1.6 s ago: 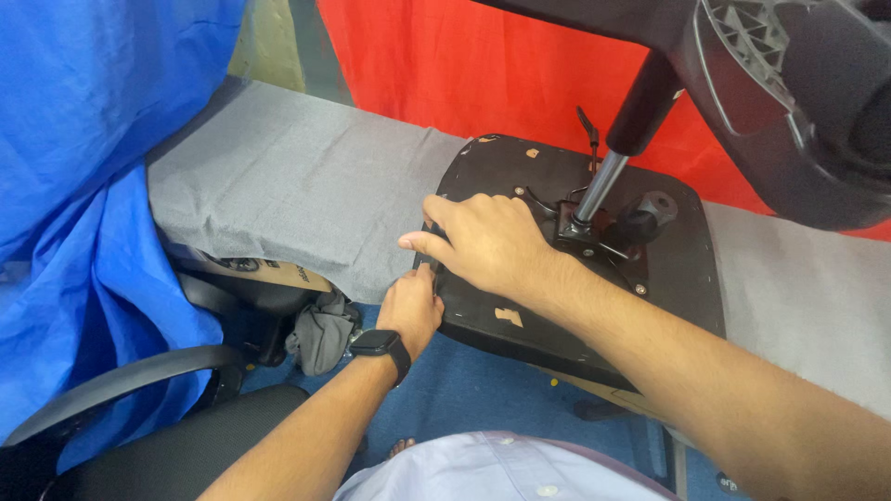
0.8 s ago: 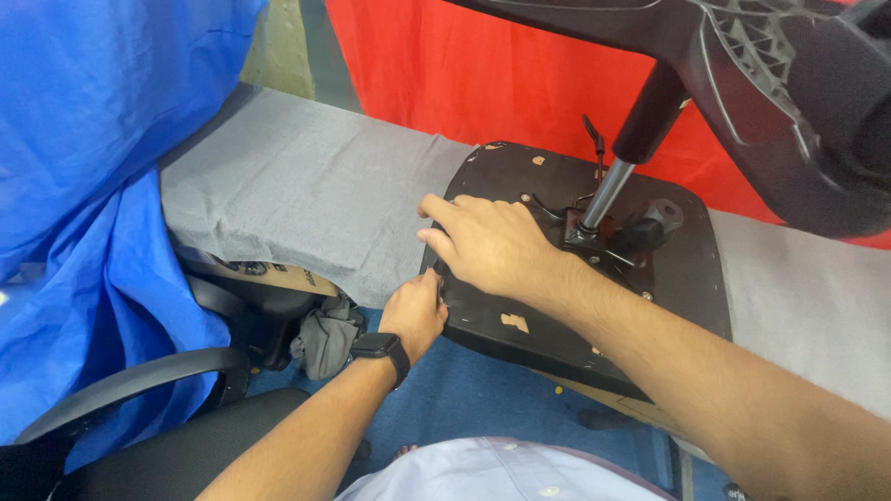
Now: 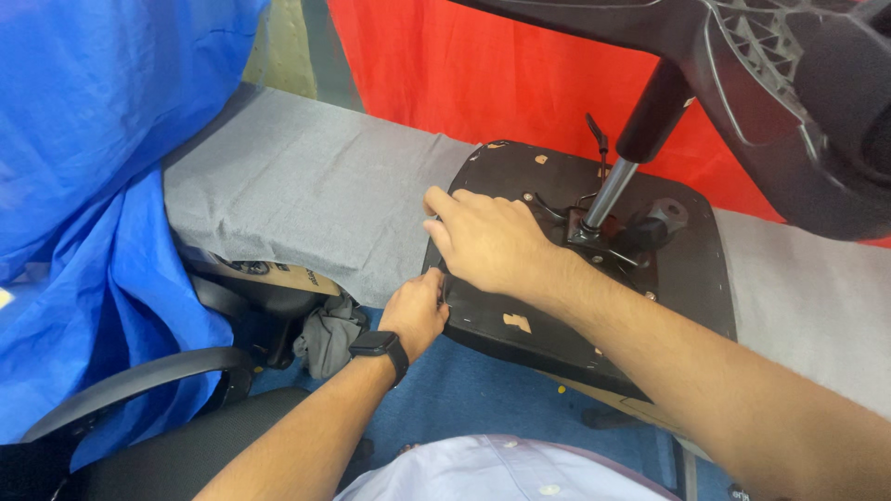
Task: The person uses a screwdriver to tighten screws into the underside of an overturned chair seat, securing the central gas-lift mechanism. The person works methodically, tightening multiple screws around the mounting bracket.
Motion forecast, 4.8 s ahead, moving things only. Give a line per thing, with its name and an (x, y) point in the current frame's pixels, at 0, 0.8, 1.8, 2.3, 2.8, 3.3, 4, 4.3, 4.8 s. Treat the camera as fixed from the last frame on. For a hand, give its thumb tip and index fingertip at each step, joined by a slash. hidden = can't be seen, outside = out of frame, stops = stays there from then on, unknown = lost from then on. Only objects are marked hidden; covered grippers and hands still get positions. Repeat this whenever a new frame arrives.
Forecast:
black-handled screwdriver: (437, 237) (441, 234) (444, 254) (440, 255) (440, 254) (448, 243) (438, 238) (446, 257) (445, 256)
right hand: (421, 224)/(431, 207) (437, 224)/(447, 209) (431, 239)/(449, 229) (426, 244)/(453, 237) (425, 240)/(455, 234) (434, 246)/(454, 241) (437, 242)/(439, 220) (438, 238)/(463, 230) (436, 240)/(460, 235)

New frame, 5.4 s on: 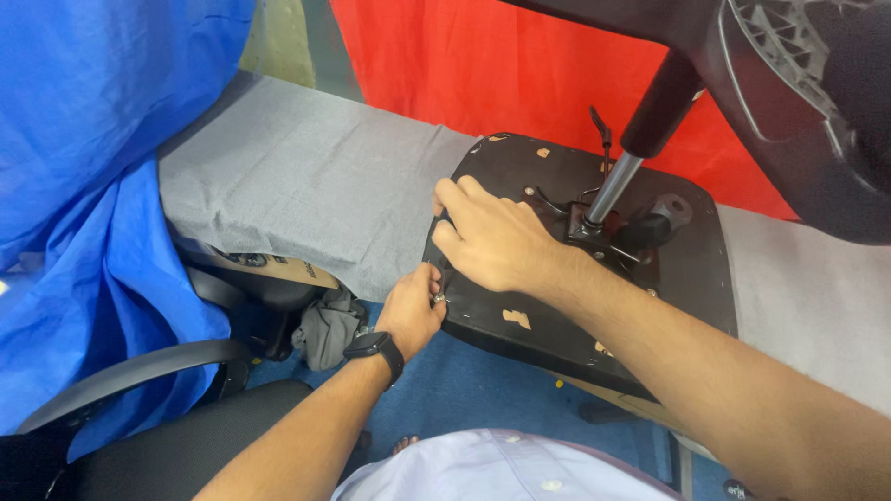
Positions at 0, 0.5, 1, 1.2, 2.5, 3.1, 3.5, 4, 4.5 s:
right hand: (435, 224)/(439, 209) (432, 229)/(437, 209) (434, 223)/(440, 207) (435, 237)/(461, 230) (446, 233)/(448, 211) (442, 240)/(438, 216) (444, 231)/(445, 209) (455, 235)/(457, 211) (451, 240)/(451, 218)

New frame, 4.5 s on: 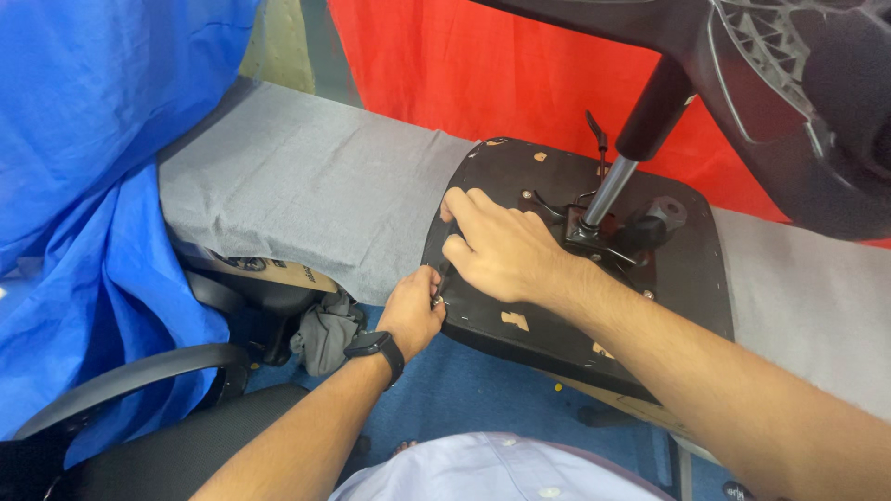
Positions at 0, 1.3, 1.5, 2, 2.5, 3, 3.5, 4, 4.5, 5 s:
right hand: (451, 240)/(451, 218) (442, 238)/(449, 206) (431, 240)/(448, 223) (428, 241)/(448, 228) (428, 240)/(448, 232) (434, 242)/(453, 235) (428, 247)/(450, 238) (430, 242)/(449, 236) (431, 239)/(447, 233) (427, 248)/(449, 240)

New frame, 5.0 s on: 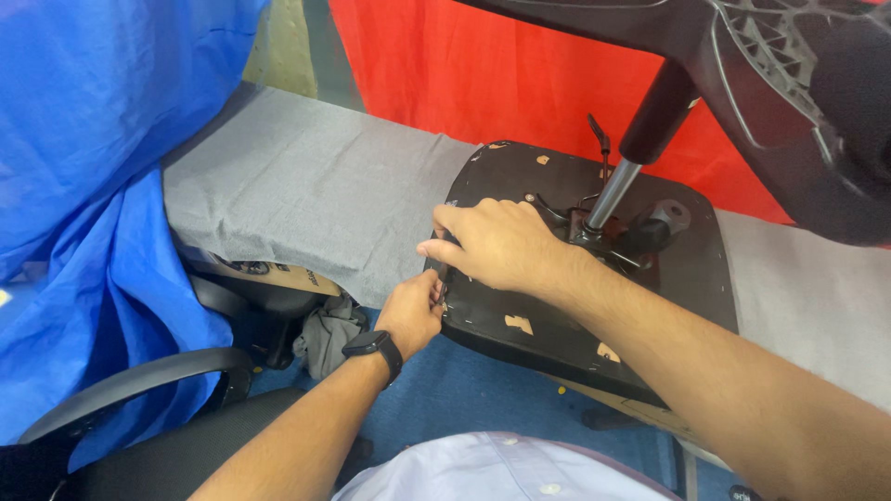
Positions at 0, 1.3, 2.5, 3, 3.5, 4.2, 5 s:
black-handled screwdriver: (445, 250) (444, 249) (448, 246) (443, 253) (442, 252) (435, 256) (473, 263)
right hand: (431, 251)/(452, 242) (437, 239)/(446, 230) (437, 258)/(445, 234) (446, 277)/(437, 244) (435, 268)/(453, 247) (434, 278)/(431, 250) (460, 260)/(505, 250)

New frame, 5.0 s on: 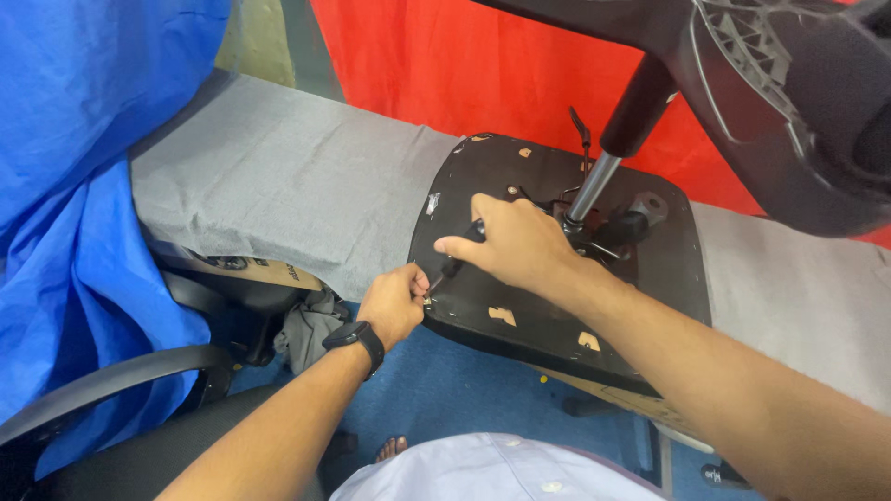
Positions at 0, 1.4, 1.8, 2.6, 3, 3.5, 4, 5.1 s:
black-handled screwdriver: (458, 253) (567, 303) (571, 304) (598, 291) (630, 295) (663, 293) (677, 296) (679, 306)
silver screw with washer: (427, 301) hidden hidden hidden (403, 302) stops
silver screw with washer: hidden (525, 273) (525, 273) (525, 273) (513, 273) (535, 299) (558, 326) (564, 342)
left hand: (416, 293)/(423, 287) (421, 297)/(414, 284) (448, 275)/(437, 254) (471, 268)/(471, 254) (511, 282)/(519, 264) (503, 273)/(497, 271) (551, 318)/(555, 320) (559, 336)/(562, 337)
right hand: (446, 250)/(490, 240) (601, 298)/(602, 308) (602, 305)/(610, 306) (610, 287)/(624, 279) (642, 287)/(656, 281) (676, 285)/(684, 278) (685, 284)/(692, 272) (673, 308)/(681, 286)

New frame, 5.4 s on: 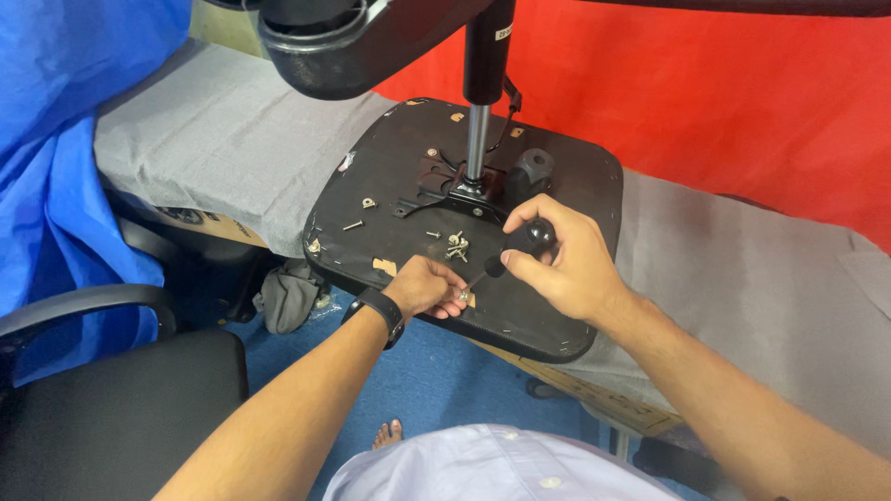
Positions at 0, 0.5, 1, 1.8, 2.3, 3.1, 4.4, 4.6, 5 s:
black-handled screwdriver: (515, 250) (508, 248) (492, 239) (472, 239) (474, 237) (470, 244) (462, 238) (468, 241) (470, 241)
right hand: (507, 258)/(512, 232) (497, 260)/(506, 233) (469, 249)/(489, 217) (463, 221)/(463, 184) (465, 218)/(467, 185) (460, 206)/(465, 186) (452, 212)/(457, 193) (451, 218)/(482, 214) (449, 220)/(476, 205)

